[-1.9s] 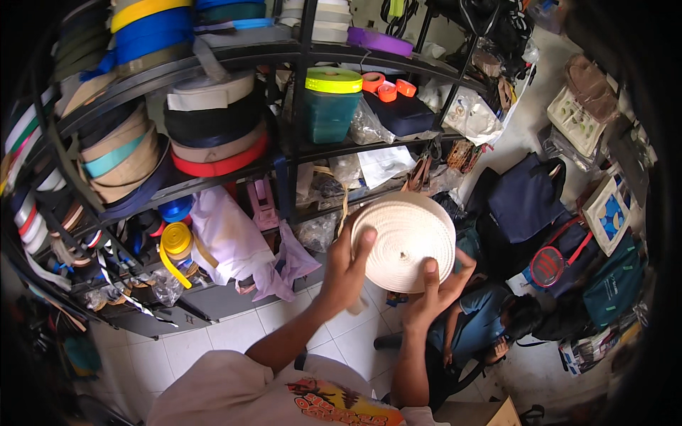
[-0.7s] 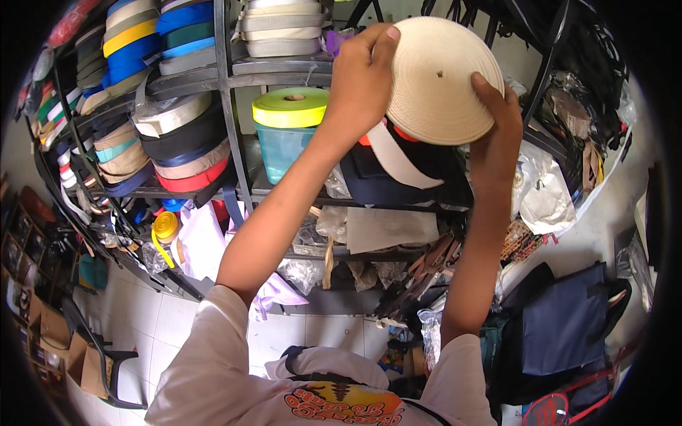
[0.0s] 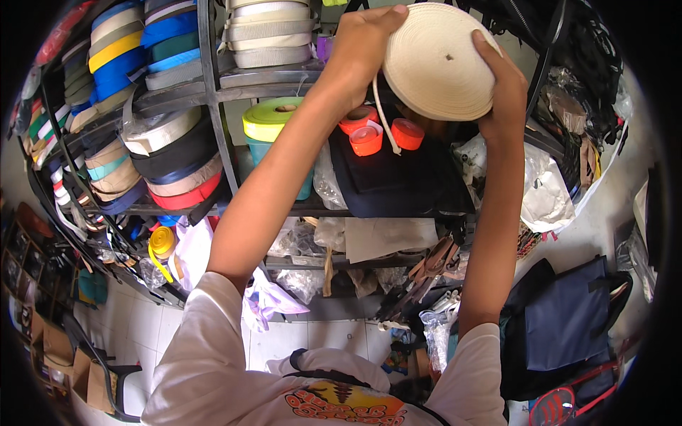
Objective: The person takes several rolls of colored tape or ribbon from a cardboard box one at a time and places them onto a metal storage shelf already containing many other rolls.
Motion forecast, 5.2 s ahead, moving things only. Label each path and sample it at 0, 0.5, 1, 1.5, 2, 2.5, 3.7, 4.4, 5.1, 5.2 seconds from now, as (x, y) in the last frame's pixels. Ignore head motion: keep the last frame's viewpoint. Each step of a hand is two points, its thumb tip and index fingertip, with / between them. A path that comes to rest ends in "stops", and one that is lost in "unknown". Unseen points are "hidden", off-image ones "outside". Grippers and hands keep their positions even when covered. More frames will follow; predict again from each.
cream webbing roll: (444, 62) (423, 20) (402, 14) (395, 4) outside outside outside outside stops
left hand: (397, 6)/(413, 24) outside outside outside outside outside outside outside (272, 26)/(237, 7) (264, 35)/(238, 17)
right hand: (477, 37)/(468, 32) (465, 17)/(457, 16) outside (398, 0)/outside outside outside outside outside (354, 6)/outside (368, 22)/(374, 9)

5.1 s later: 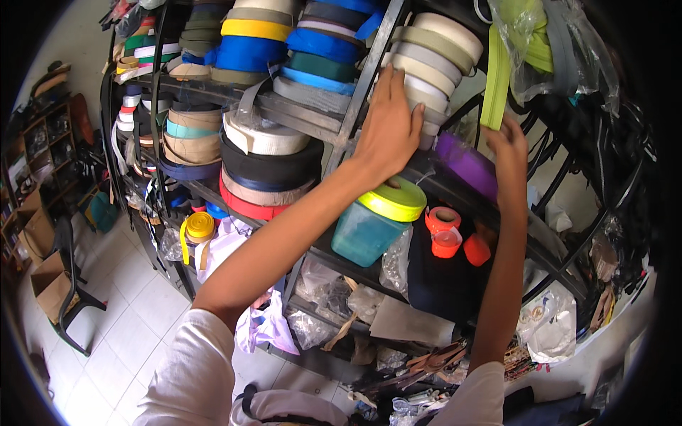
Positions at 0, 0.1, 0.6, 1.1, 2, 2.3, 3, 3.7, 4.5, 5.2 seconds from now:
left hand: (420, 105)/(398, 69) (410, 111)/(395, 79) (168, 148)/(176, 131) (27, 242)/(29, 239) unknown
right hand: (487, 121)/(493, 111) (495, 145)/(501, 133) (171, 149)/(174, 146) (24, 238)/(27, 239) unknown

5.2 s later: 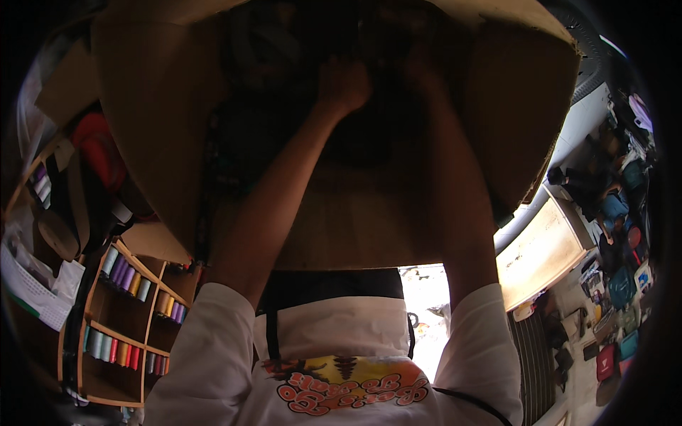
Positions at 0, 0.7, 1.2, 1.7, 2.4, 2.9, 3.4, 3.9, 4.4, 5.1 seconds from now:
small brown webbing roll: hidden (382, 91) (411, 60) (480, 233) (481, 356) (521, 331) (576, 299) (619, 262) hidden hidden
left hand: (367, 76)/(354, 69) (326, 40)/(316, 29) (340, 146)/(367, 106) (370, 160)/(375, 138) (479, 363)/(484, 348) (520, 336)/(521, 325) (577, 306)/(577, 290) (619, 266)/(618, 253) unknown
right hand: (380, 58)/(405, 33) (407, 87)/(400, 80) (418, 67)/(423, 61) (497, 269)/(492, 226) (475, 365)/(479, 352) (512, 344)/(513, 332) (568, 310)/(569, 300) (615, 275)/(616, 263) unknown

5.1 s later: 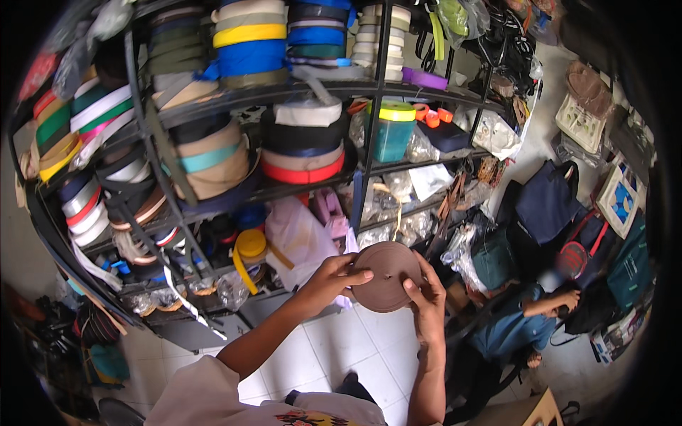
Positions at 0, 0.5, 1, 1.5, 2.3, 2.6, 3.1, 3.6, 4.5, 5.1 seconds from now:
small brown webbing roll: (386, 276) (432, 154) (423, 88) (369, 37) (425, 63) (421, 60) (399, 62) (376, 60) (378, 62) (368, 59)
left hand: (370, 275)/(371, 265) (425, 143)/(412, 132) (416, 98)/(394, 79) (366, 89)/(358, 68) (389, 101)/(390, 83) (388, 101)/(392, 82) (375, 76)/(368, 65) (365, 65)/(358, 57) (366, 68)/(361, 58) (359, 66)/(350, 55)
right hand: (402, 285)/(414, 255) (421, 176)/(451, 133) (415, 98)/(443, 74) (371, 51)/(387, 18) (423, 66)/(426, 64) (424, 64)/(425, 63) (405, 84)/(419, 46) (388, 79)/(396, 40) (396, 61)/(397, 46) (390, 61)/(395, 47)

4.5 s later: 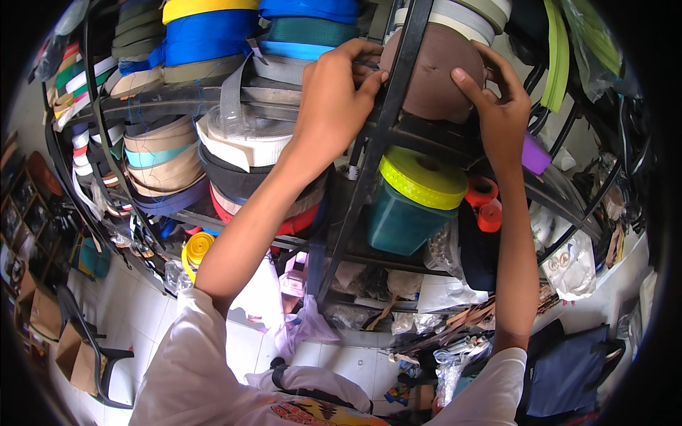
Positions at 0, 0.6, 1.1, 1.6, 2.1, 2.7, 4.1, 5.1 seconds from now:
small brown webbing roll: (432, 72) (412, 62) (406, 59) (406, 59) hidden hidden hidden hidden
left hand: (383, 74)/(379, 50) (367, 65)/(353, 41) (340, 93)/(333, 69) (183, 342)/(185, 329) (101, 421)/(98, 415) unknown
right hand: (456, 75)/(471, 47) (441, 72)/(466, 48) (462, 101)/(480, 84) (172, 319)/(174, 312) (110, 414)/(112, 412) unknown

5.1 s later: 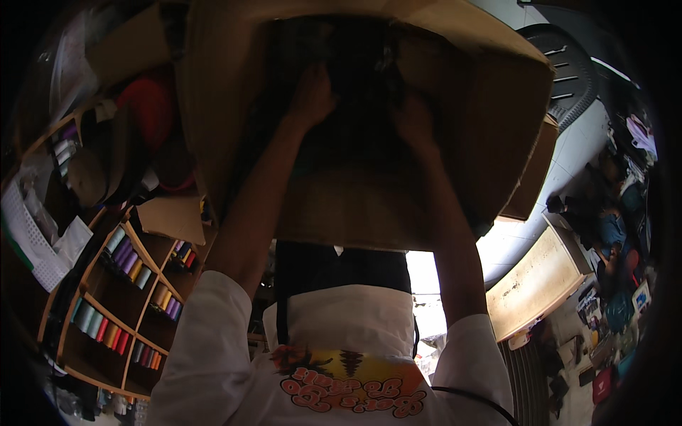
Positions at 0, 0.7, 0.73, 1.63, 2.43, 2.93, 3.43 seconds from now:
large dark brown webbing roll: hidden hidden hidden (361, 43) (358, 122) (338, 117) (485, 312)
dark navy webbing roll: hidden (336, 84) (334, 83) (349, 91) (368, 73) hidden hidden
left hand: (332, 95)/(322, 62) (331, 101)/(306, 65) (330, 99)/(304, 65) (340, 117)/(336, 80) (336, 134)/(345, 79) (335, 112)/(321, 89) (495, 329)/(502, 273)
right hand: (384, 103)/(398, 90) (350, 99)/(363, 75) (352, 97)/(363, 75) (357, 63)/(392, 34) (366, 150)/(387, 111) (442, 109)/(447, 99) (501, 334)/(517, 290)

